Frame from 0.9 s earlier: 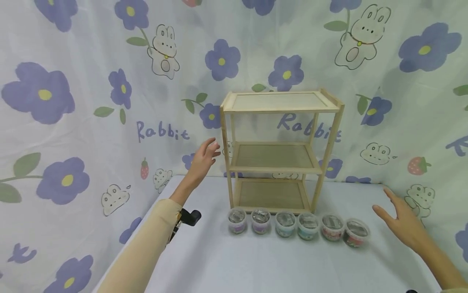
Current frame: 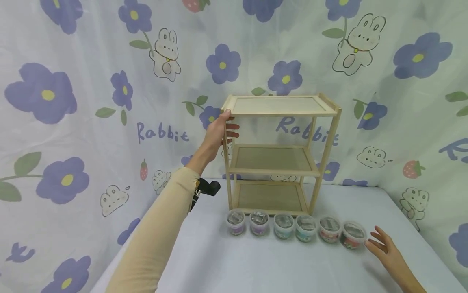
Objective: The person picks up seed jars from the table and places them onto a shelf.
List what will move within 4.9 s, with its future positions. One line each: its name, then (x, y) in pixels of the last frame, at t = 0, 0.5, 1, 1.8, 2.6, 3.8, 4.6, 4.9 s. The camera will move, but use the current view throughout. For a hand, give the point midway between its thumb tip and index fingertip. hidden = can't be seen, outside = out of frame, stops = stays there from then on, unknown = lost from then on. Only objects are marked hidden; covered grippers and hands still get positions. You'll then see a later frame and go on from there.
seed jar with red label: (353, 234) (353, 234) (353, 235) (359, 236) (363, 214) (326, 156) (282, 96) (271, 94)
right hand: (368, 234) (357, 236) (353, 233) (357, 230) (356, 207) (315, 145) (272, 82) (262, 82)

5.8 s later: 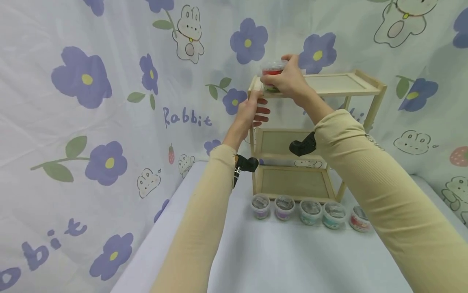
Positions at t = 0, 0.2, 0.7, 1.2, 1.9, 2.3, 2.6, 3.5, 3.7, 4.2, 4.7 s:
right hand: (266, 64) (265, 65) (265, 64) (268, 65) (297, 71) (331, 109) (352, 142) (361, 204) (357, 206) (356, 209) (355, 209)

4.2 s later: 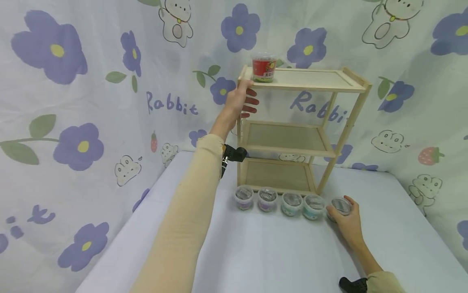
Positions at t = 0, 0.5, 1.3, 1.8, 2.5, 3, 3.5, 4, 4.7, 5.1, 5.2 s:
seed jar with red label: (339, 210) (339, 211) (352, 191) (364, 168) (389, 133) (408, 87) (389, 57) (343, 58) (330, 66) stops
right hand: (333, 202) (333, 203) (345, 182) (358, 159) (384, 119) (403, 71) (384, 39) (336, 38) (323, 47) stops

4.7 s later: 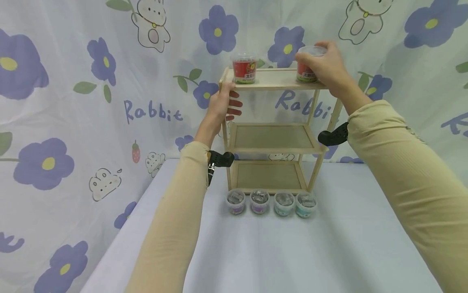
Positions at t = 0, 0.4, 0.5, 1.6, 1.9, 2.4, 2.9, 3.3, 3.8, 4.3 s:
right hand: (302, 45) (303, 47) (303, 47) (306, 45) (320, 38) (360, 32) (385, 84) (357, 149) (318, 196) (302, 204)

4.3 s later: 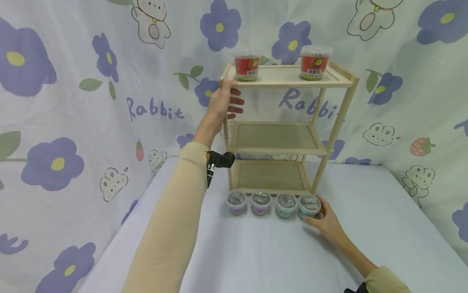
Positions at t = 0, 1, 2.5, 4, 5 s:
seed jar with teal label: (309, 207) (313, 199) (306, 158) (262, 132) (246, 132)
right hand: (304, 207) (307, 195) (300, 154) (256, 125) (239, 126)

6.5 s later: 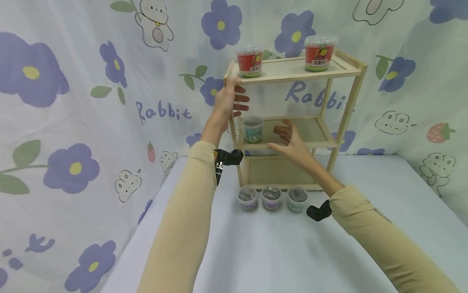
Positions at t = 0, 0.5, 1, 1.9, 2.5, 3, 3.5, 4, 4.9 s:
seed jar with teal label: (297, 199) (297, 199) (297, 199) (298, 199) (297, 200) (296, 200) (300, 195) (304, 181) (310, 142)
right hand: (269, 131) (286, 148) (298, 175) (293, 195) (290, 195) (290, 196) (295, 190) (300, 176) (307, 135)

